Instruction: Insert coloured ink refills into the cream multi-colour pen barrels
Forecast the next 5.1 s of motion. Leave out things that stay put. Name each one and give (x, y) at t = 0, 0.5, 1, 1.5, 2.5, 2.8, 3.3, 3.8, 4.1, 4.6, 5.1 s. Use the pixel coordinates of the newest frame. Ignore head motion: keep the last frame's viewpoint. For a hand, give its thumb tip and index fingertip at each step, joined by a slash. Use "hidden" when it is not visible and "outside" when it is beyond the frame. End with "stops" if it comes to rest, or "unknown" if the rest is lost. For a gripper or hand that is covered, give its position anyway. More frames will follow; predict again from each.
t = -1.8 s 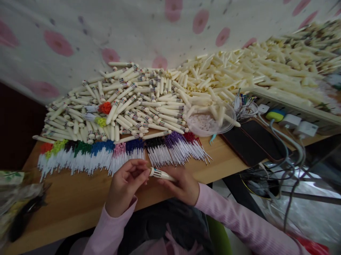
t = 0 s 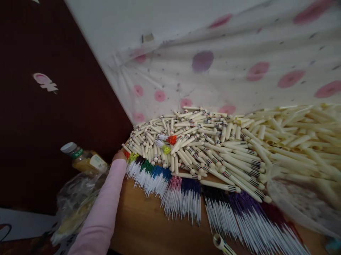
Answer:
orange-tipped ink refill: hidden hidden (154, 166) (240, 251) (219, 234) (223, 233) (222, 229) (232, 235) (229, 238) hidden hidden
left hand: (129, 152)/(126, 149) (126, 152)/(123, 151) (154, 156)/(152, 153) (239, 242)/(228, 221) (205, 226)/(198, 217) (213, 226)/(204, 217) (211, 218)/(207, 216) (227, 227)/(227, 232) (225, 230)/(220, 220) (223, 232)/(215, 211) (222, 240)/(219, 220)

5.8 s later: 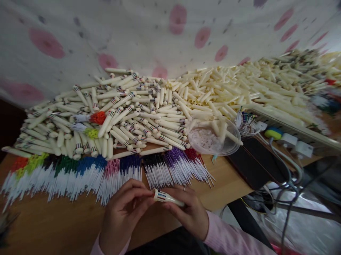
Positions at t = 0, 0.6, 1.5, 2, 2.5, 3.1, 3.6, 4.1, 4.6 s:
left hand: (152, 196)/(153, 198) (146, 199)/(154, 204) (148, 198)/(153, 206) (148, 207)/(152, 210) (149, 204)/(152, 206) stops
right hand: (163, 205)/(157, 195) (162, 211)/(155, 199) (162, 209)/(156, 201) (161, 209)/(155, 200) (162, 211)/(156, 199) (162, 211)/(156, 201) stops

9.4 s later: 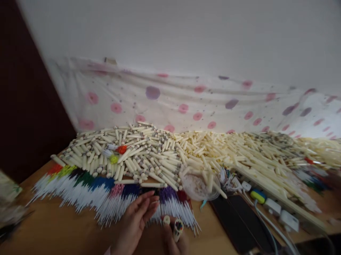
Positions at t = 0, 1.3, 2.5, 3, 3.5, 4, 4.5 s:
cream multi-colour pen barrel: (177, 231) (176, 232) (179, 229) (181, 230) (180, 224) (176, 239) (181, 235)
left hand: (152, 199)/(151, 193) (157, 218)/(159, 220) (159, 214)/(154, 199) (161, 217)/(159, 209) (162, 216)/(164, 219) (160, 216)/(162, 219) (162, 217)/(163, 223)
right hand: (167, 224)/(160, 218) (163, 224)/(162, 240) (167, 222)/(162, 241) (167, 222)/(162, 235) (168, 219)/(165, 234) (165, 231)/(160, 226) (167, 229)/(160, 235)

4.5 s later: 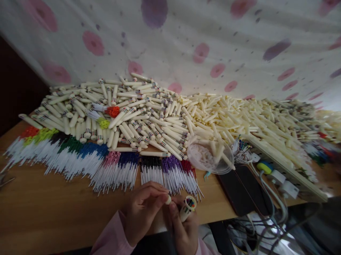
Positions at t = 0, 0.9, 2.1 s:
cream multi-colour pen barrel: (187, 209) (179, 210) (172, 215)
cream pen end cap with stem: (168, 200) (157, 212) (173, 215)
left hand: (166, 194)/(168, 201) (143, 198)/(147, 206) (167, 211)/(174, 213)
right hand: (172, 204)/(163, 205) (165, 205)/(158, 195) (162, 212)/(155, 206)

